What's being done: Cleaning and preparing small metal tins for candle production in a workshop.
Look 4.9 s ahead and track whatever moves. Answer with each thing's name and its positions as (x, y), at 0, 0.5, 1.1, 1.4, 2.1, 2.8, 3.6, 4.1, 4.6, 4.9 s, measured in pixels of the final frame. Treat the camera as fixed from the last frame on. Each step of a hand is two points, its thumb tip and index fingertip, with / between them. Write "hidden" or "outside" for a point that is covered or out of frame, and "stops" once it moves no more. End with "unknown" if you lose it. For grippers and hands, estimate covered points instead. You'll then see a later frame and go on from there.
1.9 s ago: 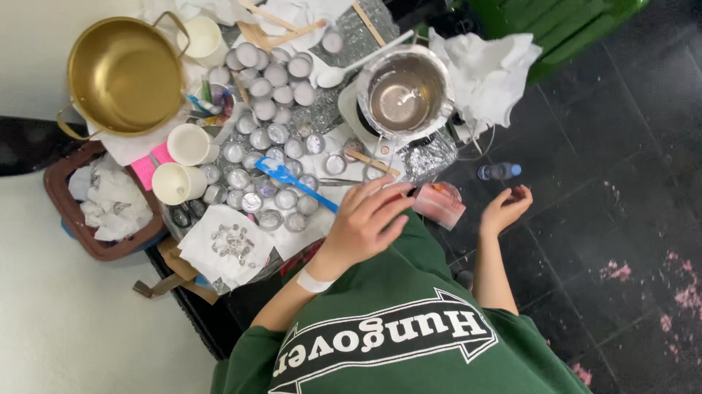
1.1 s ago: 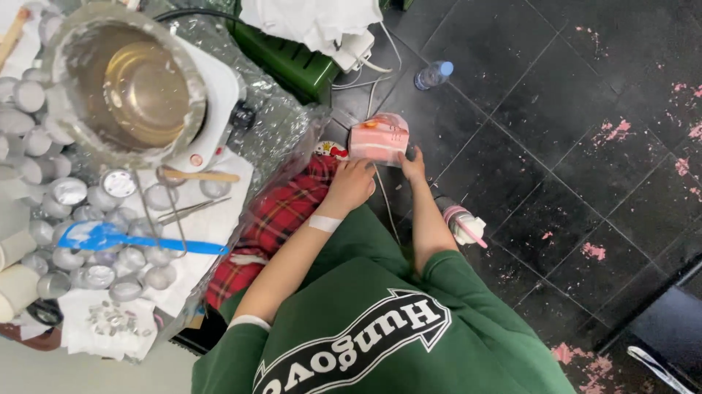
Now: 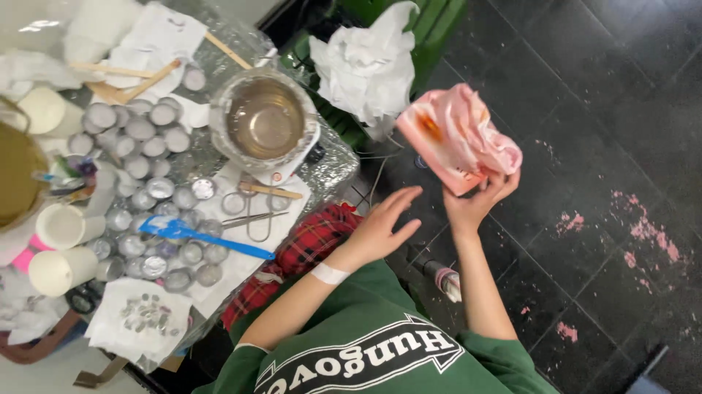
pink basket with pink plastic bag: (458, 137) (454, 91) (472, 129) stops
blue silicone spatula: (203, 238) (203, 238) (203, 238) (203, 238) (203, 238) (203, 238) (203, 238) (284, 234) (298, 244) (322, 243)
steel melting pot with wire handle: (263, 119) (263, 119) (263, 119) (263, 119) (263, 119) (405, 166) (408, 159) stops
left hand: (417, 225)/(419, 189) (390, 294)/(406, 277) (347, 297)/(362, 280) (306, 306)/(313, 287) (340, 272)/(340, 250) (383, 255)/(397, 239) (349, 248)/(356, 226) (276, 238)/(252, 214) (253, 236)/(245, 220) (267, 237)/(259, 236)
right hand: (445, 174)/(490, 157) (459, 109)/(473, 85) (526, 173)/(542, 164) (539, 182)/(552, 178) (344, 269)/(341, 261) (455, 217)/(454, 214) (394, 242)/(397, 241) (315, 255)/(311, 242) (342, 274)/(336, 265) (371, 282)/(367, 271)

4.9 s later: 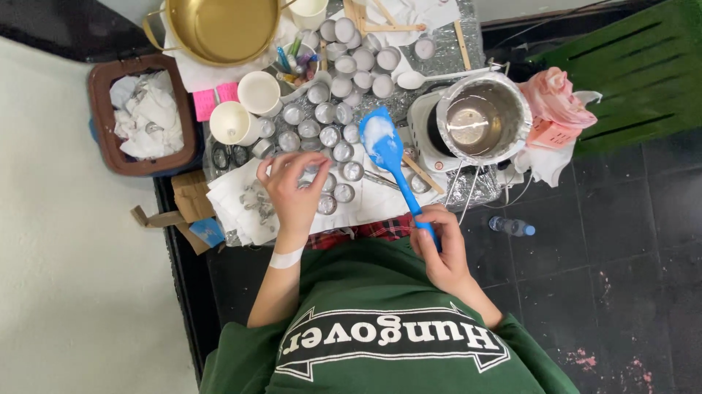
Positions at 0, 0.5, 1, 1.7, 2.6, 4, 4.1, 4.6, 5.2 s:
blue silicone spatula: (398, 175) (558, 161) (527, 160) (439, 158) (363, 172) (452, 171) (451, 170) (432, 165) (427, 153)
metal tweezers: (381, 181) (381, 181) (381, 181) (381, 181) (387, 178) (474, 165) (473, 160) (488, 145) (506, 145)
left hand: (330, 163)/(324, 159) (429, 123)/(439, 123) (477, 111)/(466, 111) (425, 156)/(429, 149) (359, 191)/(376, 170) (449, 202)/(465, 181) (449, 202)/(463, 182) (438, 187)/(452, 172) (421, 180)/(430, 158)
right hand: (421, 233)/(421, 221) (536, 226)/(550, 220) (517, 223)/(532, 211) (456, 223)/(465, 210) (398, 194)/(395, 181) (494, 182)/(497, 177) (494, 179)/(497, 172) (504, 162)/(508, 157) (516, 169)/(524, 161)

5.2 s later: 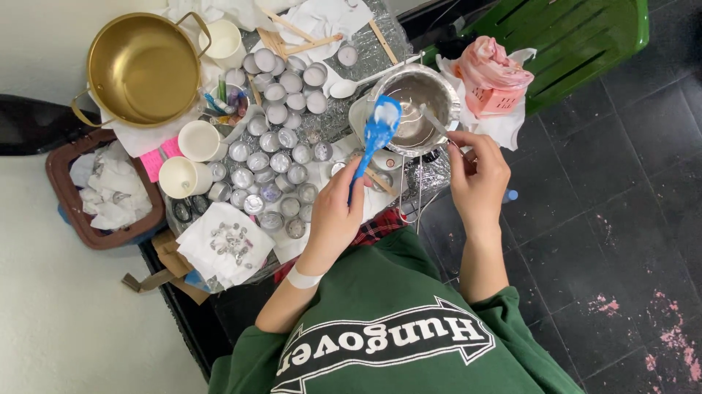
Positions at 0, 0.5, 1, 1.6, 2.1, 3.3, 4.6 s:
blue silicone spatula: (369, 150) (396, 149) (392, 149) (395, 150) (395, 153) (382, 155) (393, 144)
metal tweezers: (438, 124) (415, 144) (412, 132) (421, 138) (427, 121) (444, 118) (401, 144)
left hand: (361, 181)/(363, 158) (381, 183)/(387, 156) (379, 184)/(383, 156) (380, 187)/(384, 156) (382, 190)/(382, 160) (372, 188)/(371, 159) (384, 172)/(388, 146)
right hand: (450, 146)/(454, 136) (438, 159)/(435, 150) (437, 147)/(431, 139) (448, 155)/(440, 145) (452, 141)/(444, 130) (465, 142)/(462, 132) (429, 157)/(422, 148)

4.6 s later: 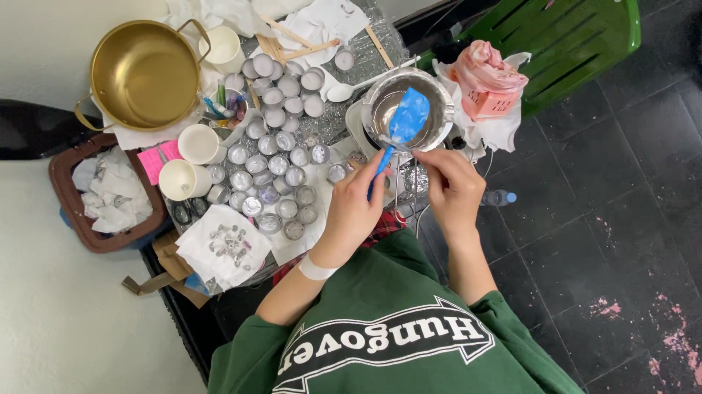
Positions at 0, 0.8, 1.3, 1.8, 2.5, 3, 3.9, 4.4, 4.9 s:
blue silicone spatula: (392, 147) (383, 146) (395, 144) (389, 145) (391, 145) (357, 142) (328, 150) (391, 149) (469, 138)
metal tweezers: (399, 147) (434, 117) (433, 120) (446, 118) (451, 126) (442, 171) (303, 220) stops
left hand: (382, 175)/(386, 149) (368, 175)/(372, 149) (373, 179)/(387, 149) (363, 177)/(379, 150) (370, 175)/(378, 151) (351, 171)/(358, 163) (306, 175)/(301, 156) (384, 203)/(380, 181) (402, 188)/(420, 183)
right hand: (427, 160)/(420, 151) (452, 133)/(450, 123) (447, 137)/(445, 129) (461, 137)/(461, 128) (462, 138)/(459, 129) (451, 182)/(460, 166) (331, 229)/(326, 208) (374, 229)/(379, 195) (513, 148)/(514, 139)

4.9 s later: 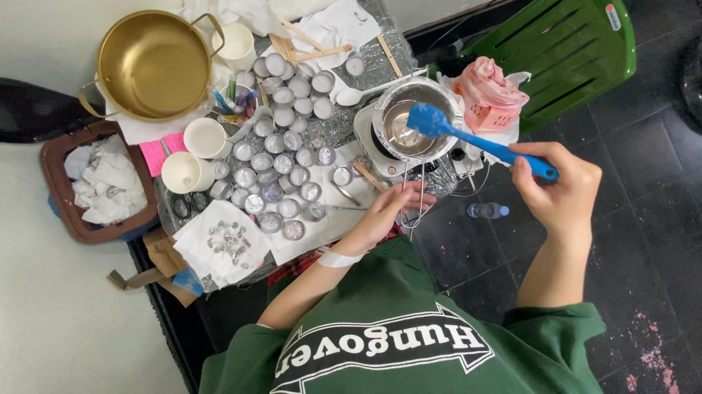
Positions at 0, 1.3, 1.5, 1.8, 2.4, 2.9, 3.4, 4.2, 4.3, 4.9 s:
blue silicone spatula: (478, 141) (447, 125) (458, 108) (453, 101) (458, 119) (466, 124) (452, 138) (462, 143) (454, 141) (465, 156)
left hand: (408, 189)/(425, 185) (386, 183)/(375, 166) (391, 188)/(379, 185) (392, 188)/(389, 183) (394, 183)/(377, 193) (396, 186)/(388, 170) (396, 193)/(393, 175) (372, 181)/(370, 166) (359, 162)/(359, 155) (399, 143)/(397, 143)
right hand: (520, 153)/(521, 144) (474, 113)/(471, 122) (478, 88)/(475, 102) (452, 86)/(461, 85) (462, 98)/(464, 116) (501, 85)/(477, 112) (491, 122)/(481, 131) (490, 140)/(489, 141) (483, 141)/(481, 143) (498, 162)/(497, 159)

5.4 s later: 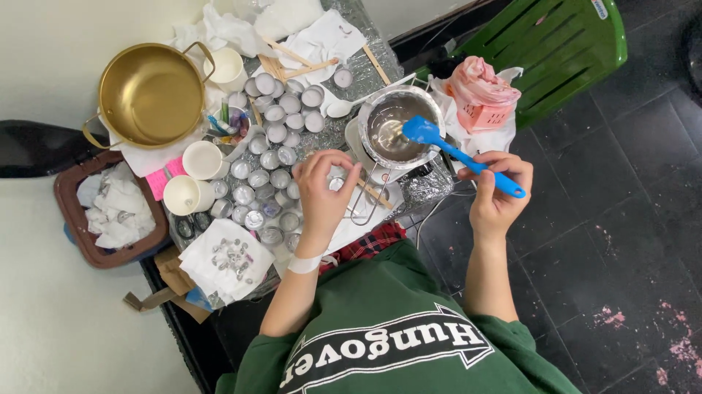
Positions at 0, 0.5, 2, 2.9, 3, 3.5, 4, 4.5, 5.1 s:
blue silicone spatula: (460, 155) (458, 159) (434, 138) (433, 146) (444, 145) (453, 135) (409, 118) (393, 146) (408, 162)
left hand: (359, 167)/(347, 168) (377, 158)/(372, 119) (384, 197)/(389, 182) (385, 200)/(388, 188) (384, 199)/(386, 186) (363, 184)/(355, 159) stops
right hand: (489, 169)/(495, 165) (480, 169)/(494, 167) (456, 140)/(464, 137) (456, 144)/(462, 141) (464, 143)/(471, 140) (469, 136)/(482, 134) (410, 115)/(428, 106) (403, 147)/(408, 145) (426, 176)/(425, 171)

